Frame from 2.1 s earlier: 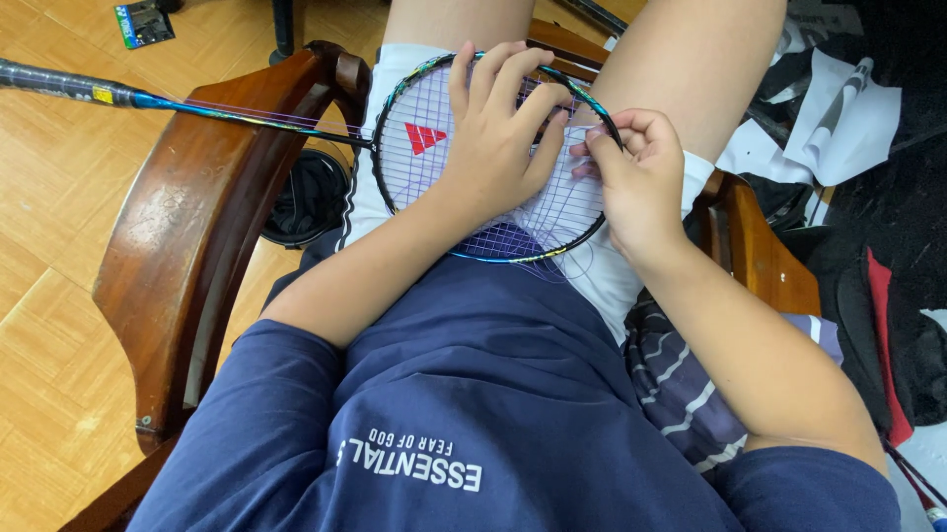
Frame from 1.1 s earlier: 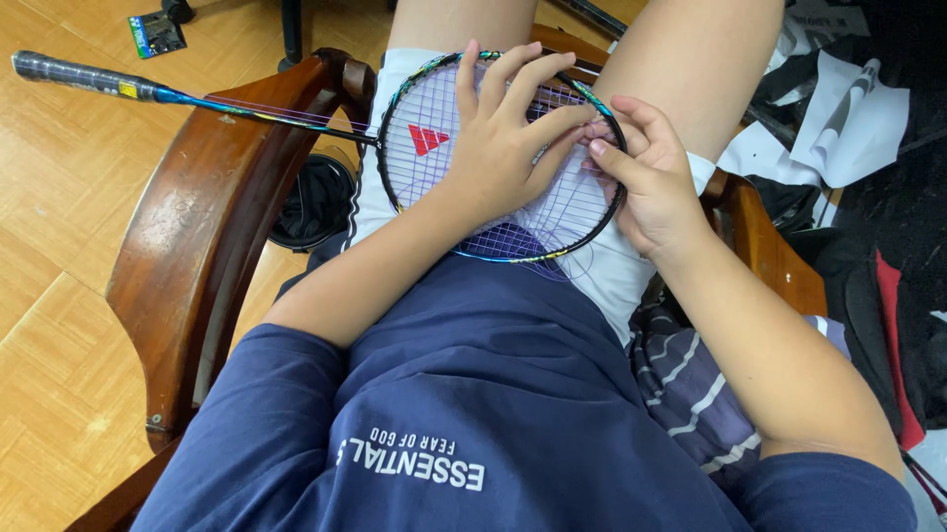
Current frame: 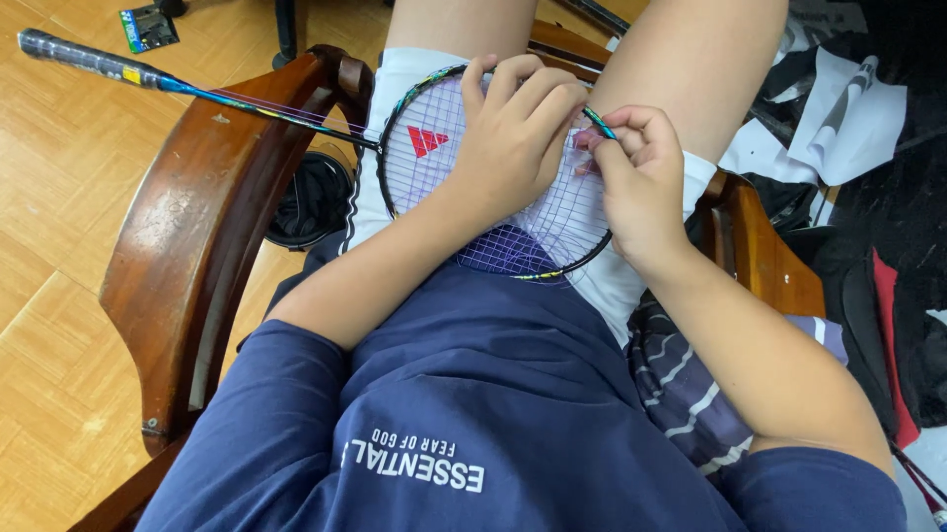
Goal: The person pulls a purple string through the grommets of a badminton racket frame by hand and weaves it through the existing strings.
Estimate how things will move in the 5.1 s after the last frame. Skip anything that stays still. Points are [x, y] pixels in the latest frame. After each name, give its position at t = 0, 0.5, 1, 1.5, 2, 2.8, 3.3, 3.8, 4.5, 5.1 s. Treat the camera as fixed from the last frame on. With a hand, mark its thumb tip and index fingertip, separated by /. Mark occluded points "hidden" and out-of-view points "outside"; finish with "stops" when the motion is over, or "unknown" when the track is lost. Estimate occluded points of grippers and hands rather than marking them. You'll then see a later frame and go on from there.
blue and black badminton racket: [441, 158] [439, 158] [436, 159] [436, 156] [456, 157] [493, 166] [487, 169] [485, 174] [480, 175] [477, 173]
loose purple string: [574, 260] [576, 265] [573, 264] [572, 268] [544, 286] [627, 247] [631, 254] [631, 262] [625, 265] [622, 261]
left hand: [570, 113]/[578, 99] [575, 124]/[583, 107] [570, 126]/[577, 111] [552, 98]/[546, 69] [582, 98]/[578, 75] [624, 94]/[643, 56] [620, 94]/[633, 61] [620, 97]/[628, 68] [612, 100]/[618, 68] [611, 98]/[614, 70]
right hand: [595, 136]/[606, 118] [595, 143]/[612, 116] [591, 140]/[595, 117] [623, 116]/[590, 115] [631, 124]/[620, 107] [667, 161]/[654, 143] [665, 150]/[649, 131] [662, 149]/[642, 145] [654, 155]/[643, 148] [654, 156]/[641, 142]

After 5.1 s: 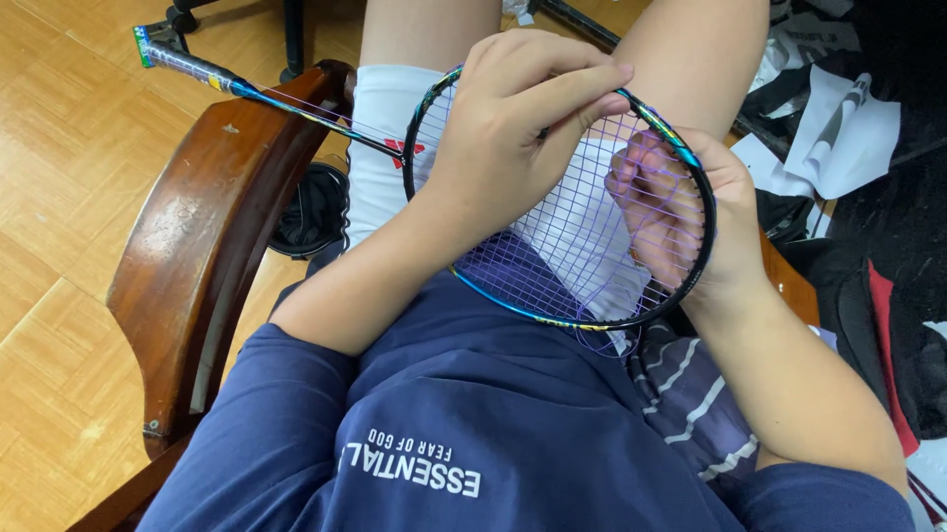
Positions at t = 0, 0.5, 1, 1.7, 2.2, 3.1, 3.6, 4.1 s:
blue and black badminton racket: [481, 177] [474, 180] [475, 181] [473, 183] [474, 186] [476, 190] [474, 190] [467, 190]
loose purple string: [624, 266] [613, 272] [609, 276] [605, 278] [605, 282] [609, 287] stops
left hand: [614, 105]/[618, 77] [607, 111]/[610, 85] [602, 122]/[605, 91] [602, 123]/[603, 95] [603, 128]/[603, 106] [599, 137]/[604, 109] [602, 133]/[603, 107] [593, 138]/[603, 113]
right hand: [656, 161]/[643, 148] [646, 158]/[701, 127] [640, 176]/[663, 118] [655, 182]/[638, 133] [642, 185]/[624, 132] [642, 184]/[654, 134] [650, 174]/[658, 127] [660, 156]/[658, 154]

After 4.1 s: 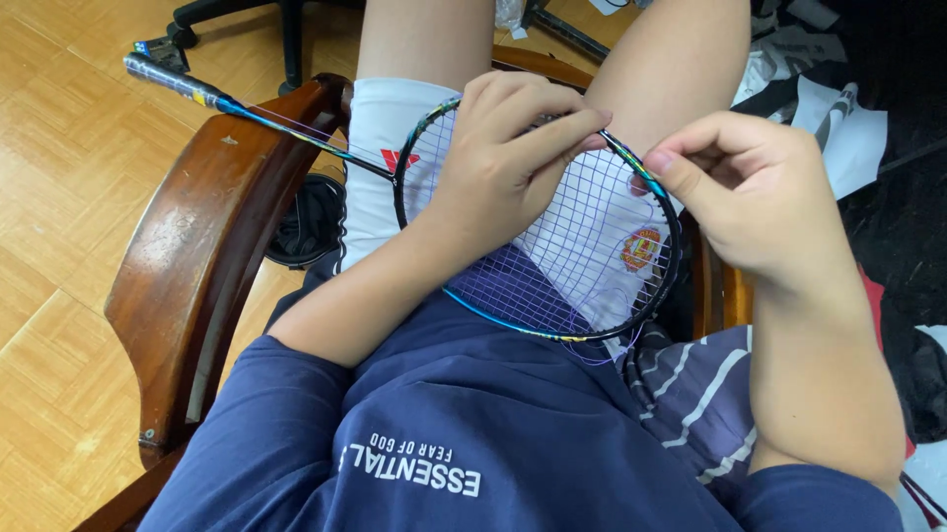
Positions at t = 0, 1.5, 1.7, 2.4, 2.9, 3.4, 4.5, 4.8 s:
blue and black badminton racket: [468, 195] [493, 172] [489, 184] [480, 136] [482, 139] [479, 116] [457, 119] [460, 120]
loose purple string: [607, 293] [682, 239] [669, 269] [668, 285] [618, 236] [654, 236] [623, 198] [601, 219]
left hand: [592, 144]/[601, 119] [599, 190]/[595, 155] [579, 233]/[585, 195] [531, 210]/[593, 156] [551, 210]/[593, 150] [541, 189]/[627, 140] [529, 192]/[596, 134] [532, 194]/[597, 137]
right hand: [658, 161]/[656, 160] [754, 152]/[710, 173] [806, 201]/[736, 216] [673, 419]/[668, 417] [611, 283]/[600, 277] [676, 277]/[720, 267] [621, 232]/[665, 214] [606, 263]/[586, 257]

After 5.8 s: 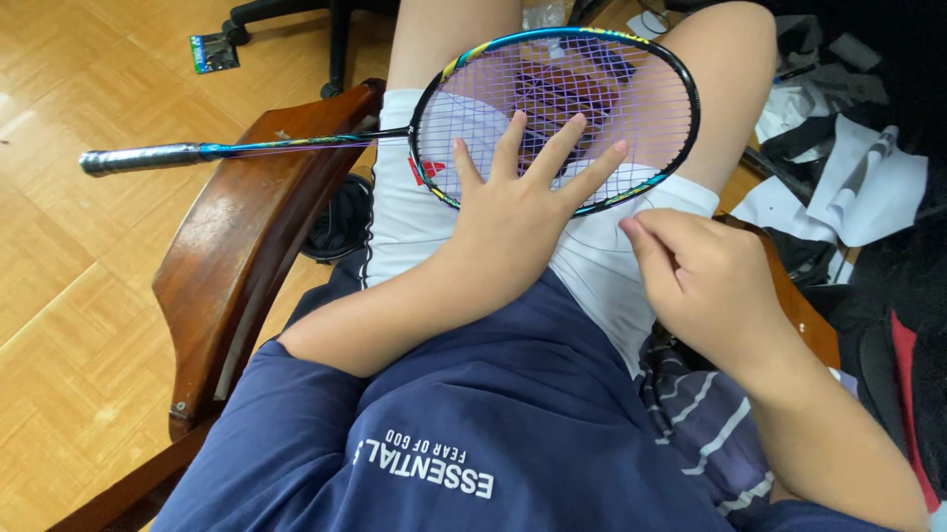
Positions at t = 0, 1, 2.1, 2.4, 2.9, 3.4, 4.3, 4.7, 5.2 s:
loose purple string: [621, 219] [693, 183] [662, 212] [664, 249] [634, 217] [633, 214] [611, 223] [607, 227] [611, 231]
left hand: [550, 204]/[620, 146] [539, 202]/[609, 139] [539, 196]/[609, 135] [541, 194]/[610, 137] [543, 199]/[612, 142] [542, 197]/[609, 140] [570, 215]/[603, 145] [571, 191]/[600, 139] [573, 205]/[610, 173]
right hand: [630, 229]/[632, 228] [728, 219]/[750, 172] [686, 247]/[673, 228] [720, 268]/[705, 268] [675, 197]/[664, 200] [665, 197]/[660, 205] [666, 197]/[660, 202] [652, 201]/[649, 198] [652, 196]/[646, 205]

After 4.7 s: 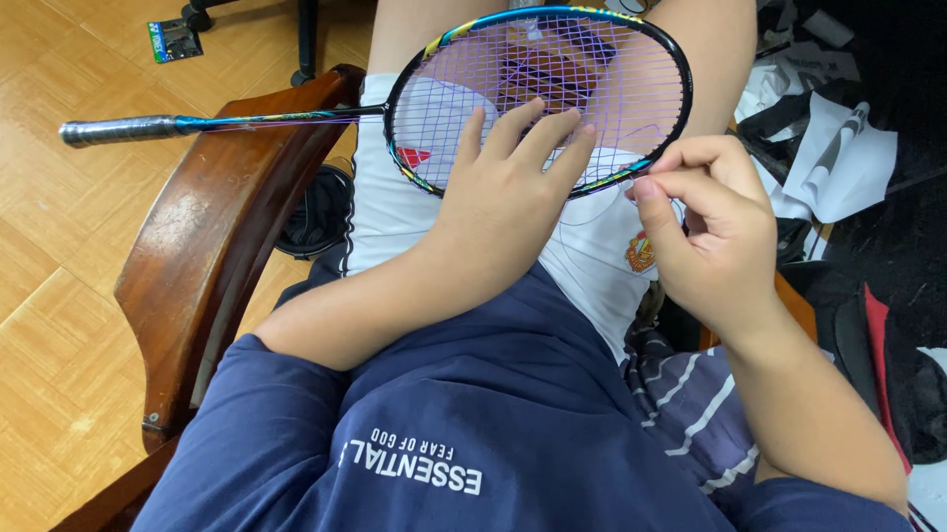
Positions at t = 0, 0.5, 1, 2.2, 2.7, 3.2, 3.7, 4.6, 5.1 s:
loose purple string: [595, 216] [599, 220] [598, 225] [588, 233] [585, 238] [592, 207] [587, 212] [596, 207] [599, 223]
left hand: [559, 179]/[587, 125] [560, 194]/[597, 161] [575, 204]/[591, 166] [586, 188]/[603, 161] [581, 182]/[591, 169] [567, 132]/[571, 121] [588, 141]/[588, 128] [577, 135]/[577, 121] [574, 131]/[578, 117]
right hand: [640, 189]/[637, 186] [640, 183]/[634, 192] [618, 183]/[613, 183] [619, 191]/[606, 177] [610, 196]/[595, 181] [638, 170]/[678, 139] [599, 183]/[606, 151] [611, 209]/[621, 197] [613, 185]/[652, 146]

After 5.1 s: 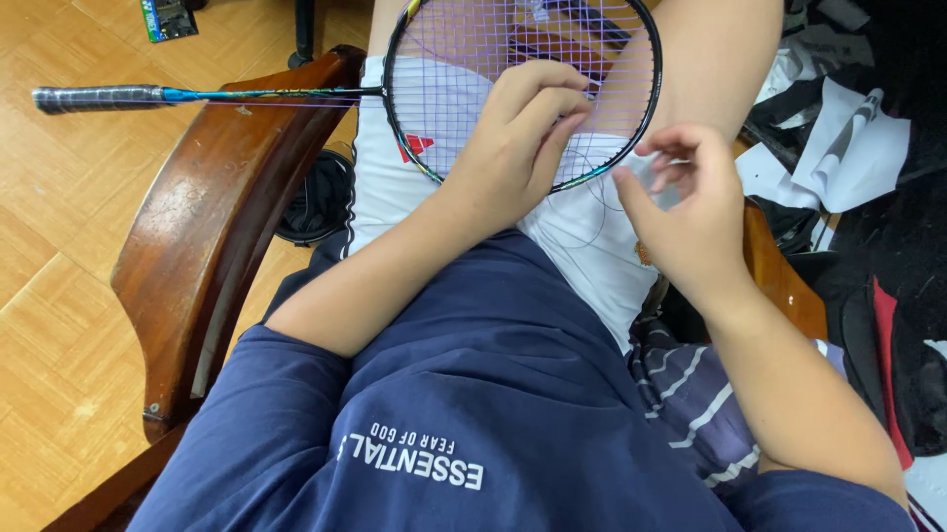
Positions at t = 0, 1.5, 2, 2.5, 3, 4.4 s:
loose purple string: [599, 214] [585, 244] [576, 249] [575, 252] stops
left hand: [574, 121]/[578, 107] [475, 54]/[452, 2] [475, 59]/[462, 19] [474, 57]/[459, 20] [476, 62]/[463, 20] [605, 162]/[607, 138]
right hand: [613, 177]/[654, 137] [613, 152]/[621, 144] [608, 156]/[618, 150] [605, 158]/[598, 153] [604, 158]/[596, 161] [602, 174]/[621, 130]

